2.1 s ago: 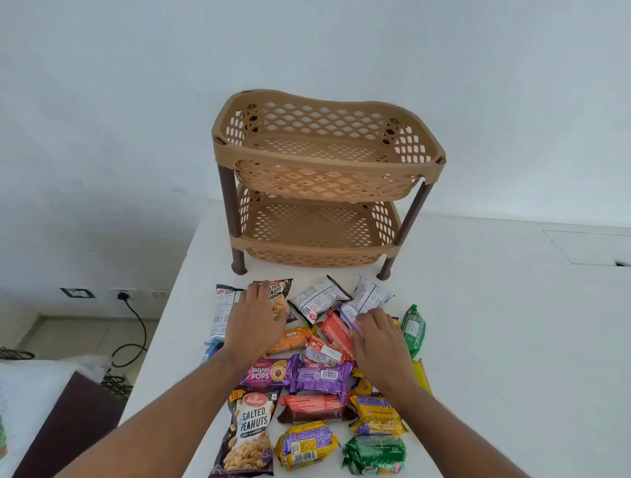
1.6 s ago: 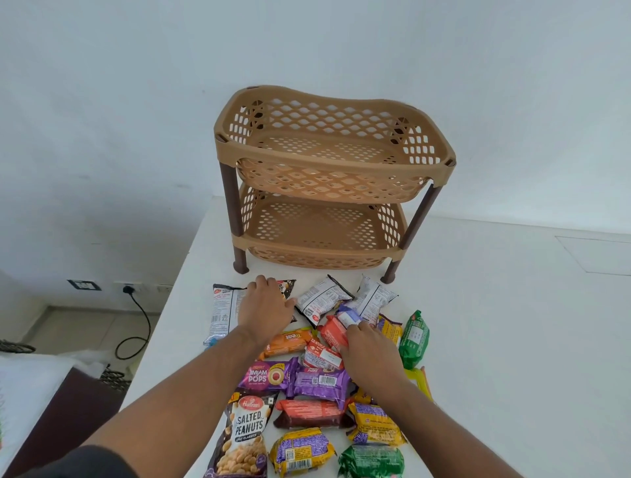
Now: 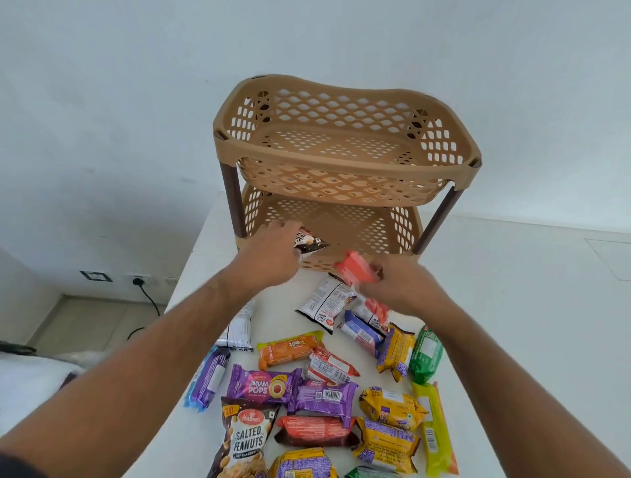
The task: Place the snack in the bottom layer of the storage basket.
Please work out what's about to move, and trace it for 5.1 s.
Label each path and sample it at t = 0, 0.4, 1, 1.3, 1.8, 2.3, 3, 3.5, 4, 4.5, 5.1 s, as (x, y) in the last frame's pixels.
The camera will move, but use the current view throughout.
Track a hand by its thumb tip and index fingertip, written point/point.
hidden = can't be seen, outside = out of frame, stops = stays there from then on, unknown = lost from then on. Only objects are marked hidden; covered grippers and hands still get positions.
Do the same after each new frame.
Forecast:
dark salted peanuts packet: (304, 241) (310, 228) (295, 237) (293, 240) (295, 239) (286, 236) (273, 232) stops
red biscuit packet: (361, 279) (351, 230) (331, 244) (323, 248) (320, 247) (329, 245) stops
orange biscuit packet: (290, 351) (290, 351) (290, 351) (290, 351) (290, 351) (290, 351) (290, 351) (303, 346) (306, 340) (323, 257) (337, 218)
red and white biscuit packet: (330, 368) (330, 368) (330, 368) (330, 368) (330, 368) (330, 368) (330, 368) (322, 364) (359, 330) (370, 242) (367, 230)
left hand: (296, 249)/(301, 221) (287, 234)/(312, 198) (278, 233)/(301, 215) (281, 243)/(291, 225) (282, 236)/(286, 231) (305, 232)/(305, 227) (309, 337)/(305, 320) (308, 356)/(301, 330) (310, 348)/(299, 338) (322, 266)/(319, 254) (322, 227)/(334, 205)
right hand: (361, 281)/(369, 273) (369, 244)/(363, 218) (339, 250)/(335, 240) (329, 252)/(326, 244) (327, 251)/(323, 244) (332, 238)/(329, 239) (324, 353)/(328, 333) (320, 370)/(331, 356) (352, 313)/(353, 316) (360, 261)/(371, 233) (372, 242)/(370, 218)

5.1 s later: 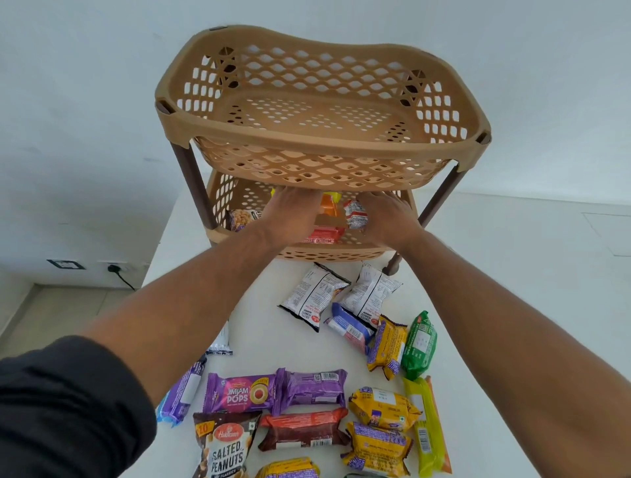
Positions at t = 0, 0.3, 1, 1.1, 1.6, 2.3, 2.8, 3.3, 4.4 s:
orange biscuit packet: (321, 203) (330, 203) (325, 213) (325, 214) (324, 213) (310, 212) stops
red and white biscuit packet: (356, 215) (356, 225) (352, 236) (352, 236) (355, 234) (361, 234) stops
white pouch with black edges: (314, 295) (314, 295) (314, 295) (314, 295) (314, 295) (314, 295) (324, 286) (325, 285) (311, 237)
blue snack packet: (350, 326) (350, 326) (350, 326) (350, 326) (350, 326) (350, 326) (339, 317) (338, 317) (359, 266)
left hand: (304, 214)/(317, 187) (309, 208)/(320, 199) (314, 216)/(319, 201) (315, 215)/(321, 199) (315, 210)/(322, 192) (301, 269)/(308, 252) (329, 301)/(309, 279) (333, 306)/(308, 280) (300, 255)/(294, 223)
right hand: (361, 228)/(359, 200) (375, 228)/(362, 213) (371, 231)/(360, 225) (369, 231)/(358, 225) (364, 231)/(354, 210) (362, 259)/(359, 243) (340, 321)/(346, 298) (332, 332)/(343, 309) (368, 277)/(362, 255)

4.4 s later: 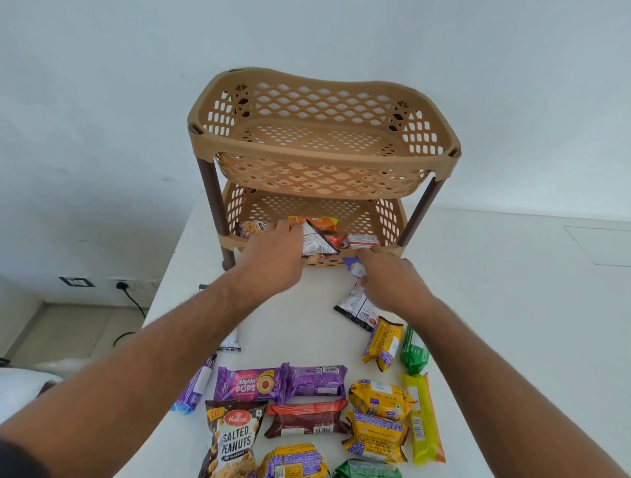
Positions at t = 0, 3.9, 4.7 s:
white pouch with black edges: (313, 240) (357, 215) (357, 215)
blue snack packet: (356, 266) (305, 207) (309, 210)
left hand: (303, 256)/(298, 228) (297, 229)/(294, 228) (321, 370)/(319, 342)
right hand: (364, 276)/(358, 257) (311, 207)/(314, 199) (379, 303)/(386, 294)

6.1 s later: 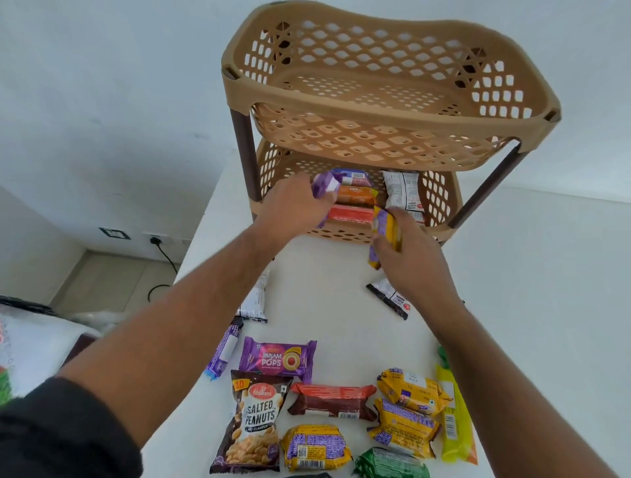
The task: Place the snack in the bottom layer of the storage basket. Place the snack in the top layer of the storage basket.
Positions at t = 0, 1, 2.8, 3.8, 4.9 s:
purple biscuit packet with barcode: (324, 186) hidden (299, 170) stops
yellow and purple biscuit packet: (384, 235) hidden (323, 169) stops
white pouch with black edges: (256, 296) (256, 296) (256, 296) (256, 296) (269, 275)
white pouch with black edges: (391, 293) (391, 293) (391, 293) (391, 293) (400, 272)

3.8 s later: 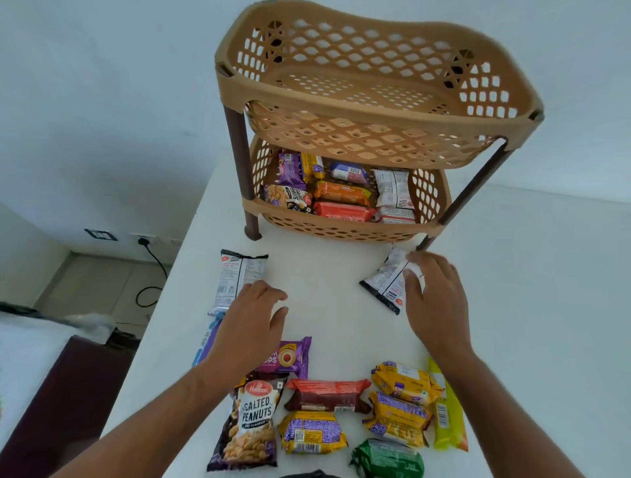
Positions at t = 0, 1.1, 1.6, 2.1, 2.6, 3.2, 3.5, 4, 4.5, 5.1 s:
white pouch with black edges: (238, 279) (264, 273) (301, 268) (344, 128) outside (313, 96) (308, 97) (322, 102) (320, 97) (320, 97)
white pouch with black edges: (390, 279) (392, 268) (381, 288) (443, 209) outside (375, 105) (369, 109) (361, 109) (375, 112) (375, 112)
left hand: (280, 309)/(281, 296) (267, 286)/(254, 251) (300, 273)/(298, 229) (353, 161)/(349, 90) (337, 9)/outside (297, 101)/(320, 86) (305, 112)/(318, 82) (317, 111)/(314, 104) (363, 58)/(355, 57) (382, 257)/(382, 252)
right hand: (411, 277)/(410, 262) (374, 272)/(424, 262) (377, 300)/(390, 269) (444, 240)/(425, 173) (451, 34)/outside (396, 121)/(369, 93) (386, 127)/(360, 93) (369, 113)/(368, 113) (388, 70)/(384, 76) (446, 222)/(445, 229)

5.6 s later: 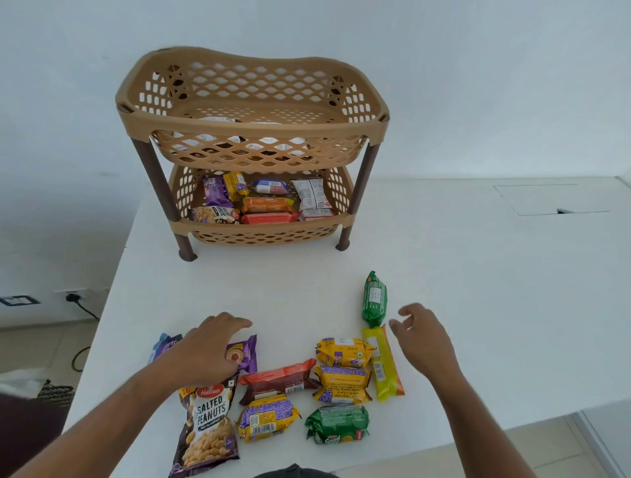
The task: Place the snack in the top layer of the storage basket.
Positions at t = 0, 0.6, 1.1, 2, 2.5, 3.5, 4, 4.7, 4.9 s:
purple JimJam Pops packet: (233, 357) (239, 349) (269, 301) (297, 43) (299, 79) (328, 101) (330, 103) (320, 97) (320, 97)
long yellow-green snack packet: (383, 363) (378, 360) (400, 334) (353, 53) (333, 121) (332, 130) stops
left hand: (241, 360)/(253, 319) (249, 356)/(249, 323) (283, 312)/(286, 270) (312, 17)/(297, 15) (319, 66)/(298, 66) (322, 103)/(325, 105) (321, 105)/(326, 99) (309, 112)/(312, 103) (324, 219)/(327, 213)
right hand: (391, 323)/(398, 315) (373, 363)/(383, 345) (389, 329)/(401, 336) (340, 68)/(353, 60) (325, 123)/(331, 115) (345, 89)/(347, 85) (361, 48)/(359, 43) (373, 167)/(377, 175) (365, 226)/(372, 234)

